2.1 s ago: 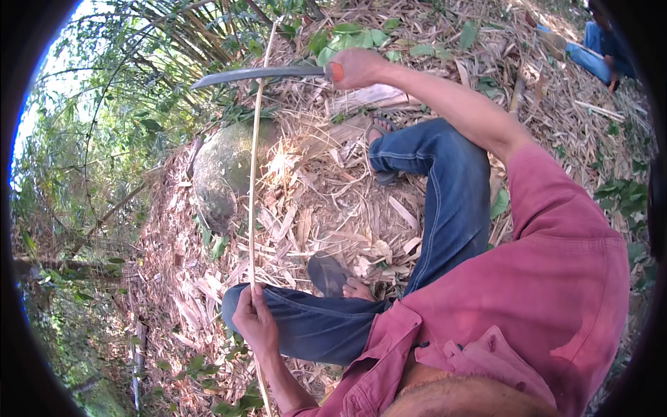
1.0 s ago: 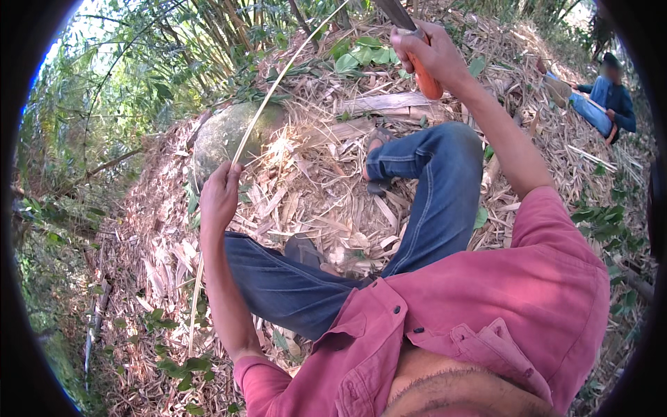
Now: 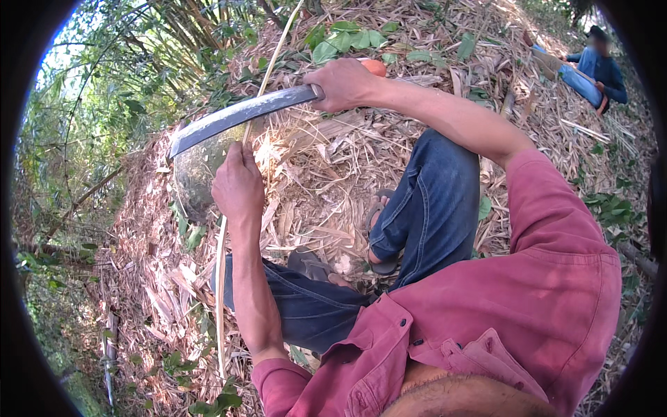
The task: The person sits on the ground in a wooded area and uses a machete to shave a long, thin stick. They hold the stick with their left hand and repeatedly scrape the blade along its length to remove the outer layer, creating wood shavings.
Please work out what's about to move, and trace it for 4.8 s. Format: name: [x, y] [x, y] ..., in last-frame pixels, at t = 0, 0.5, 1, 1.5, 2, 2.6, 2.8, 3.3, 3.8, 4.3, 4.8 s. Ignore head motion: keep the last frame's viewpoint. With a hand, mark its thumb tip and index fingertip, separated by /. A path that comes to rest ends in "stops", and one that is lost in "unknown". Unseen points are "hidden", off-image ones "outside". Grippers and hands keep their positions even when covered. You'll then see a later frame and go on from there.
machete with orange handle: [274, 101] [305, 56] [284, 104] [311, 50] [293, 98] [289, 112] [320, 55] [291, 116] [303, 85] [316, 73] [328, 55]
long thin bamboo stick: [238, 162] [234, 177] [239, 173] [242, 188] [248, 188] [251, 185] [251, 196] [248, 195] [263, 220] [273, 225] [271, 228]
left hand: [246, 145]/[241, 151] [237, 176]/[234, 186] [241, 174]/[235, 188] [241, 208]/[238, 226] [248, 209]/[245, 222] [254, 196]/[243, 200] [249, 232]/[243, 235] [250, 228]/[240, 230] [264, 285]/[256, 284] [274, 306]/[265, 304] [270, 318]/[263, 315]
right hand: [317, 101]/[320, 91] [347, 69]/[355, 69] [333, 104]/[335, 93] [354, 65]/[361, 63] [341, 103]/[345, 95] [338, 110]/[340, 99] [362, 73]/[366, 67] [339, 111]/[340, 102] [354, 94]/[351, 80] [365, 90]/[361, 82] [369, 74]/[374, 71]

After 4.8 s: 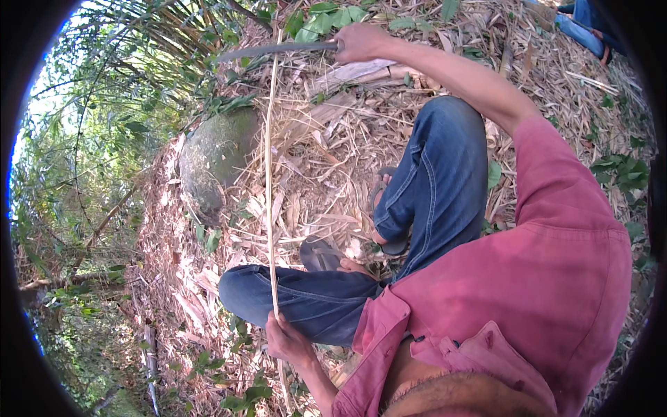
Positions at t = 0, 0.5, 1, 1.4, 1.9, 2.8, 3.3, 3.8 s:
machete with orange handle: [297, 47] [286, 88] [285, 158] [278, 122] [280, 92] [326, 8] [319, 39] [301, 174]
long thin bamboo stick: [270, 229] [268, 229] [262, 221] [275, 220] [280, 217] [310, 227] [304, 218] [299, 207]
left hand: [278, 315]/[273, 313] [284, 309]/[286, 306] [282, 284]/[299, 292] [290, 287]/[307, 295] [293, 290]/[309, 299] [315, 312]/[328, 321] [314, 280]/[330, 283] [299, 208]/[305, 189]
right hand: [343, 56]/[350, 52] [342, 81]/[336, 71] [339, 138]/[335, 124] [332, 113]/[332, 103] [333, 84]/[332, 73] [361, 25]/[372, 24] [378, 48]/[377, 37] [352, 153]/[348, 134]

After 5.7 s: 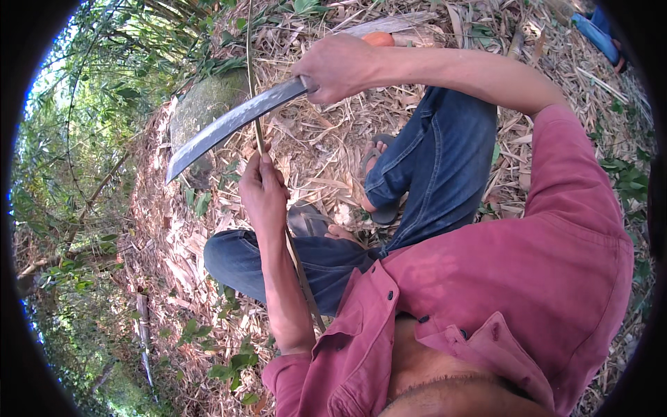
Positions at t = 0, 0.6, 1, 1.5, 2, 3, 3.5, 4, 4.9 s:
machete with orange handle: [261, 104] [264, 115] [277, 26] outside [258, 48] hidden hidden hidden [265, 128]
long thin bamboo stick: [265, 162] [262, 149] [273, 176] [237, 190] [246, 141] [190, 156] [150, 124] [128, 134] [135, 187]
left hand: [266, 156]/[273, 149] [268, 154]/[276, 149] [282, 218]/[291, 207] [246, 242]/[242, 231] [244, 156]/[241, 136] [192, 166]/[194, 167] [162, 110]/[157, 112] [110, 154]/[110, 141] [111, 227]/[107, 226]
right hand: [318, 89]/[317, 77] [320, 93]/[319, 83] [331, 32]/[335, 27] [344, 9]/[359, 12] [301, 65]/[319, 54] [316, 4]/outside outside [301, 38]/[307, 22] [304, 152]/[328, 170]

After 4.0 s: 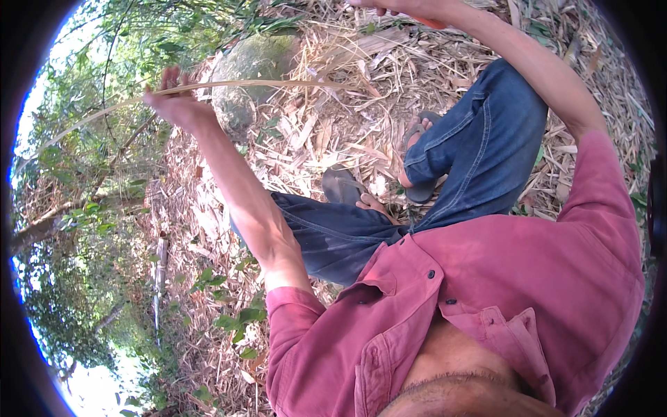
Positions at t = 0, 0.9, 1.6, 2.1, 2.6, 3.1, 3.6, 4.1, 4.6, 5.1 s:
machete with orange handle: hidden [302, 93] [265, 138] [267, 130] [236, 168] [261, 140] [238, 143] [258, 137] [256, 145] [235, 157]
long thin bamboo stick: [162, 93] [166, 144] [173, 162] [168, 150] [153, 142] [137, 132] [141, 138] [147, 151] [147, 169] [150, 163]
left hand: [142, 111]/[143, 100] [137, 181]/[133, 181] [152, 180]/[149, 183] [132, 187]/[132, 188] unknown
right hand: [343, 7]/outside [340, 119]/[363, 141] [285, 160]/[320, 158] [293, 151]/[331, 148] [268, 199]/[309, 187] [293, 162]/[322, 170] [280, 159]/[313, 172] [285, 152]/[316, 166] [281, 159]/[320, 179] [274, 161]/[303, 174]

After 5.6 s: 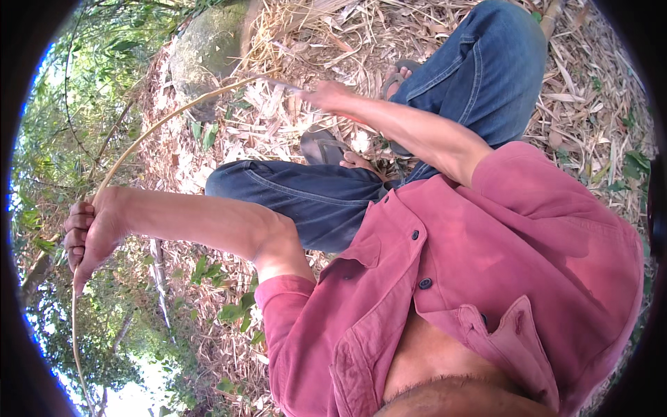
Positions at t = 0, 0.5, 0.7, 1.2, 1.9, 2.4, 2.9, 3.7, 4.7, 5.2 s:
machete with orange handle: [292, 89] [293, 90] [275, 108] [240, 144] [226, 166] [256, 127] [258, 120] [258, 129] [297, 112] [304, 110]
long thin bamboo stick: [112, 172] [78, 213] [93, 206] [109, 217] [119, 223] [115, 207] [111, 204] [124, 203] [121, 192] [121, 186]
right hand: [290, 96]/[320, 109] [303, 97]/[319, 124] [280, 119]/[309, 137] [264, 155]/[311, 155] [261, 174]/[302, 163] [277, 134]/[318, 147] [283, 132]/[321, 139] [279, 136]/[314, 139] [308, 126]/[334, 133] [317, 119]/[337, 124]

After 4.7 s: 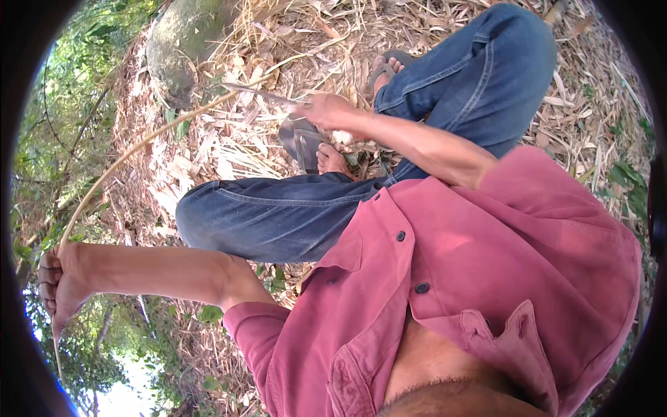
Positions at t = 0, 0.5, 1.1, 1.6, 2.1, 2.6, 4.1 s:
machete with orange handle: [278, 99] [285, 97] [293, 97] [294, 97] [301, 94] [286, 78] [323, 95]
long thin bamboo stick: [92, 192] [92, 185] [58, 118] [114, 110] [120, 98] [124, 91] [144, 181]
left hand: [60, 344]/[44, 302] [57, 331]/[41, 293] unknown
right hand: [290, 114]/[317, 122] [299, 107]/[320, 112] [311, 108]/[310, 98] [309, 114]/[308, 100] [314, 113]/[320, 98] [302, 102]/[315, 89] [331, 112]/[346, 109]

